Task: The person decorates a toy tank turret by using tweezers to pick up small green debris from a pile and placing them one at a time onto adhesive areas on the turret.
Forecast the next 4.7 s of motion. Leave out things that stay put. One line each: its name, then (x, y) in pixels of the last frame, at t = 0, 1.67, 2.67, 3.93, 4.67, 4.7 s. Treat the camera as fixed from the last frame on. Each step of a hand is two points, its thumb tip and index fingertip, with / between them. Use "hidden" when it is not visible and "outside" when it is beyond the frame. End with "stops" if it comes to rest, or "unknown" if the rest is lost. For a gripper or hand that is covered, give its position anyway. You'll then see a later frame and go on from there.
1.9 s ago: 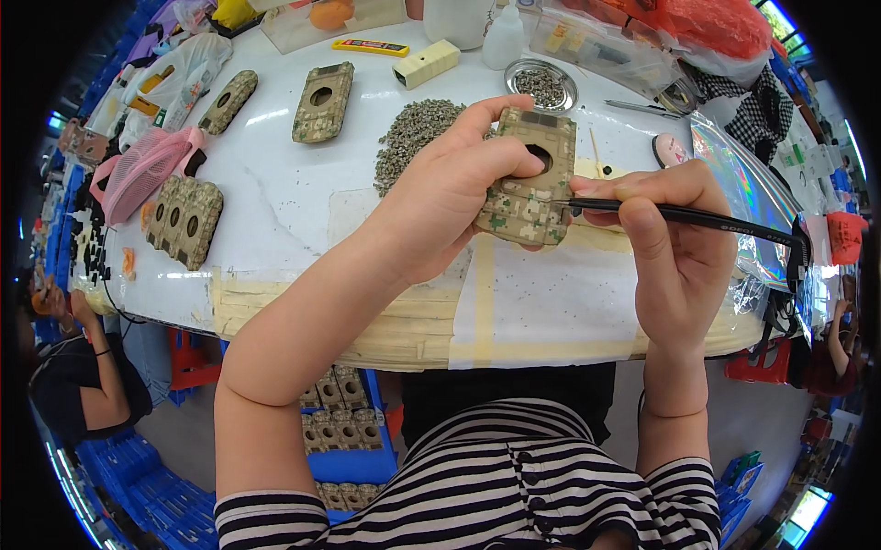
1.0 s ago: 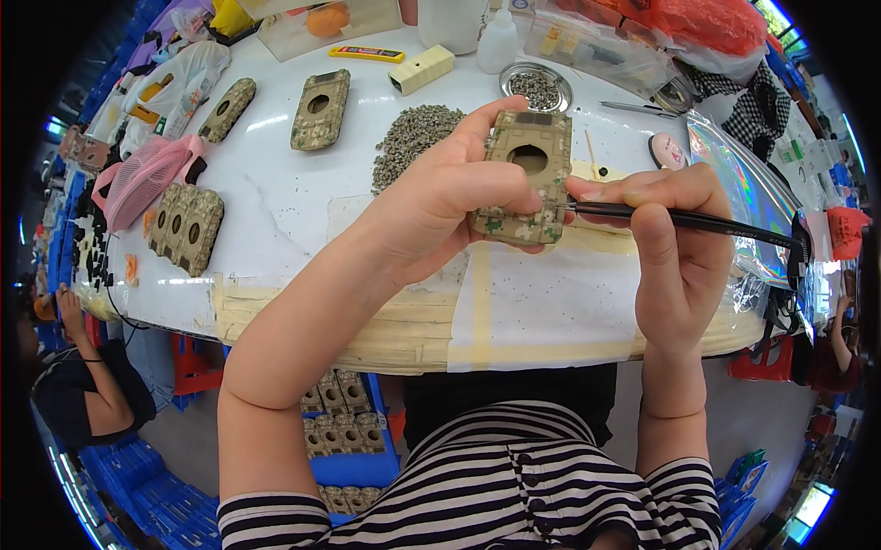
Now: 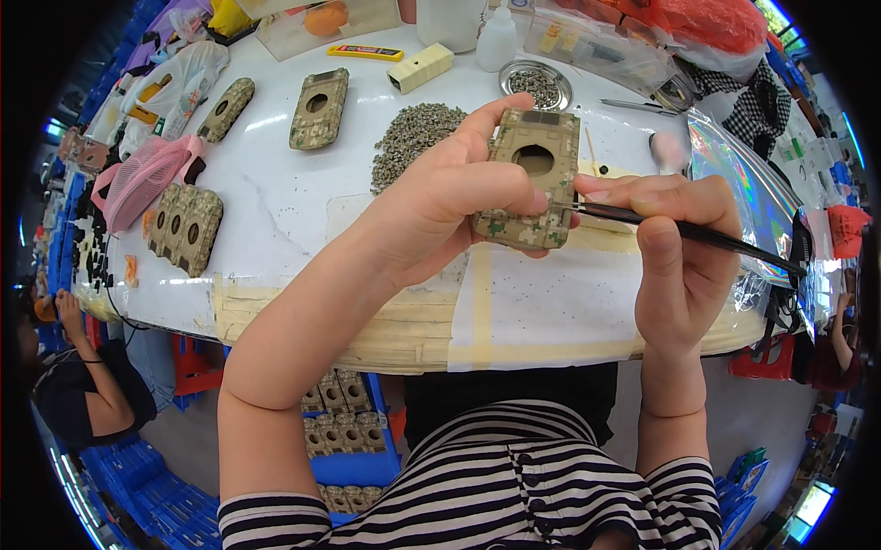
black tweezers: (683, 228) (678, 238) (677, 238) (692, 245) (689, 255) (689, 255)
right hand: (652, 219)/(646, 210) (628, 232)/(632, 215) (613, 230)/(622, 217) (647, 257)/(649, 218) (602, 264)/(623, 235) (608, 266)/(626, 234)

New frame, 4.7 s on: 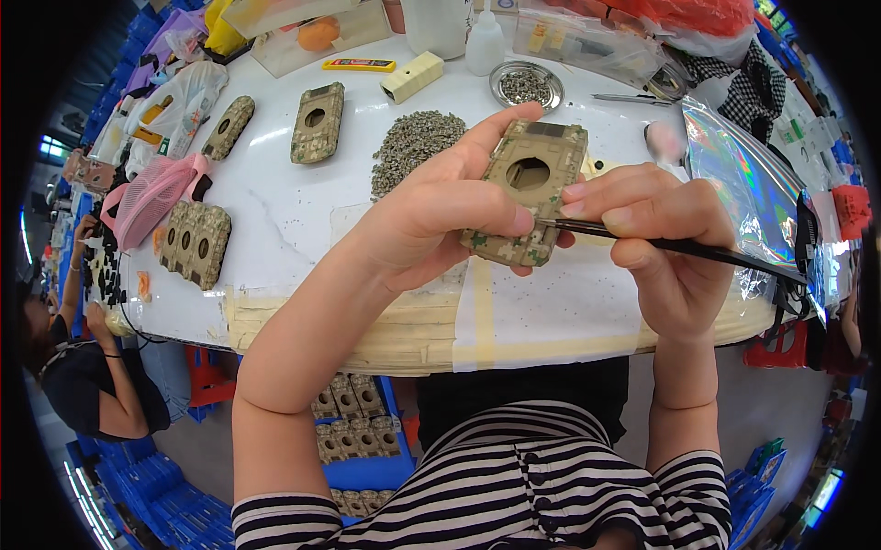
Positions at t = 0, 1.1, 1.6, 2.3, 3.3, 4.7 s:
black tweezers: (677, 243) (691, 169) (679, 171) (673, 169) (670, 166) (668, 165)
left hand: (523, 213)/(536, 117) (515, 212)/(540, 129) (529, 213)/(533, 131) (528, 213)/(534, 131) (525, 218)/(543, 139) (527, 223)/(552, 141)
right hand: (596, 259)/(613, 227) (611, 217)/(611, 188) (576, 230)/(586, 199) (572, 229)/(581, 187) (570, 221)/(579, 196) (590, 224)/(591, 190)

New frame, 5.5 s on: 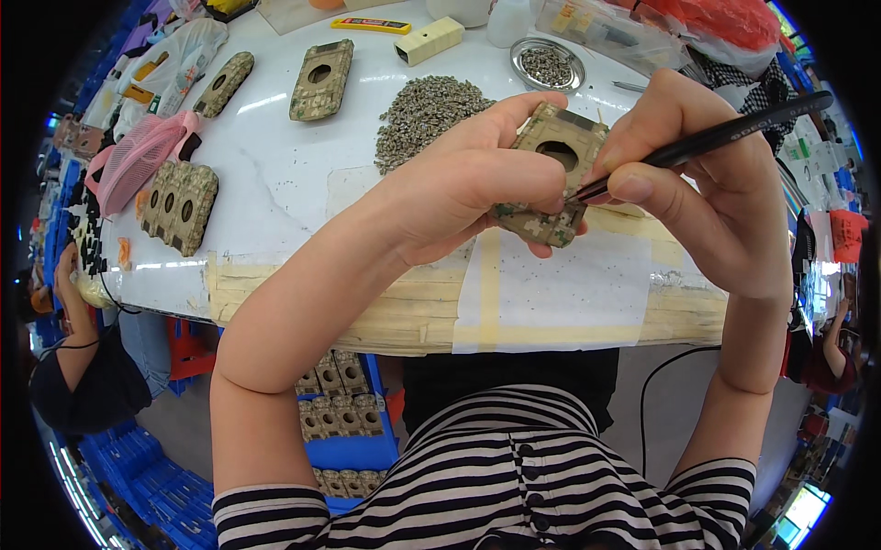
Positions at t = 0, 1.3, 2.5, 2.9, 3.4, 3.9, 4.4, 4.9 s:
camouflage toy tank shell: (549, 173) (535, 134) (538, 151) (538, 147) stops
black tweezers: (699, 143) (716, 128) (698, 142) (692, 135) (704, 140) (710, 152) stops
left hand: (558, 201)/(582, 125) (573, 149)/(572, 139) (571, 169)/(565, 165) (569, 165)/(563, 161) (564, 142)/(560, 142) (566, 159)/(564, 155) stops
right hand: (611, 189)/(613, 170) (706, 113)/(676, 116) (682, 124)/(651, 131) (667, 121)/(653, 132) (701, 127)/(666, 125) (691, 136)/(667, 133) (684, 134)/(658, 135) (682, 136)/(659, 136)

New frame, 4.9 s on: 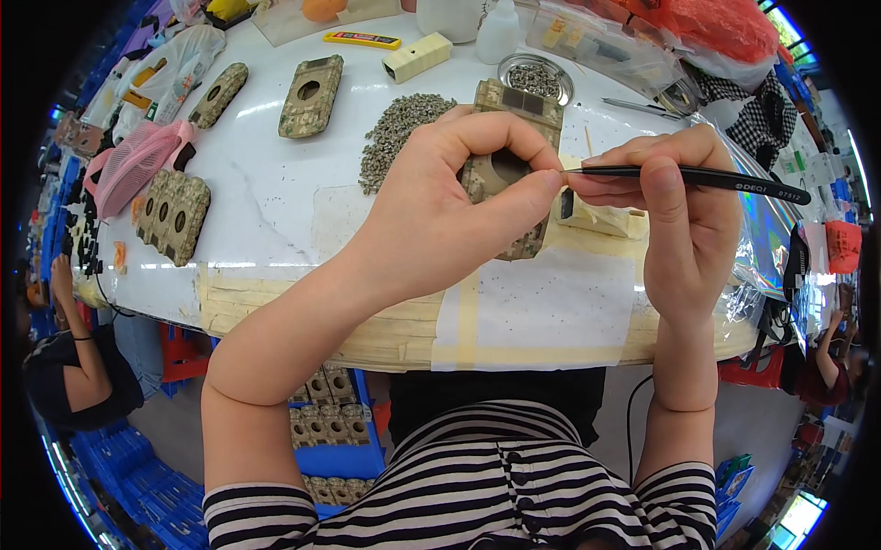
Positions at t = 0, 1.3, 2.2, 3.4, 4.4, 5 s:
camouflage toy tank shell: (511, 169) hidden (518, 182) (522, 186) stops
black tweezers: (688, 175) (684, 167) (675, 193) (666, 189) hidden (671, 196)
right hand: (663, 161)/(640, 160) (671, 149)/(637, 157) (653, 190)/(626, 191) (643, 177)/(610, 182) unknown

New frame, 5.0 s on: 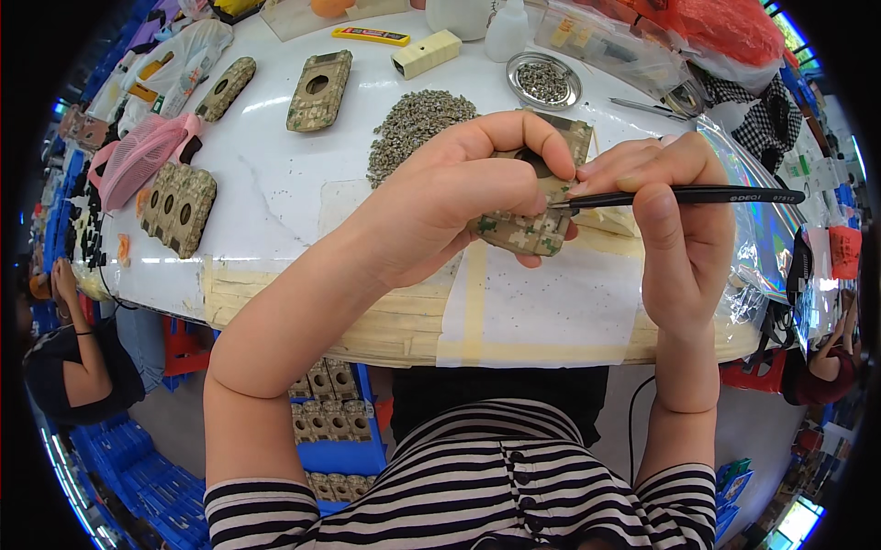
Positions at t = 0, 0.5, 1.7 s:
camouflage toy tank shell: (534, 183) (537, 185) (525, 157)
black tweezers: (679, 194) (677, 189) (744, 257)
left hand: (541, 195)/(564, 168) (542, 198)/(571, 174) (520, 145)/(560, 144)
right hand: (654, 189)/(629, 188) (669, 183)/(638, 181) (719, 220)/(703, 205)

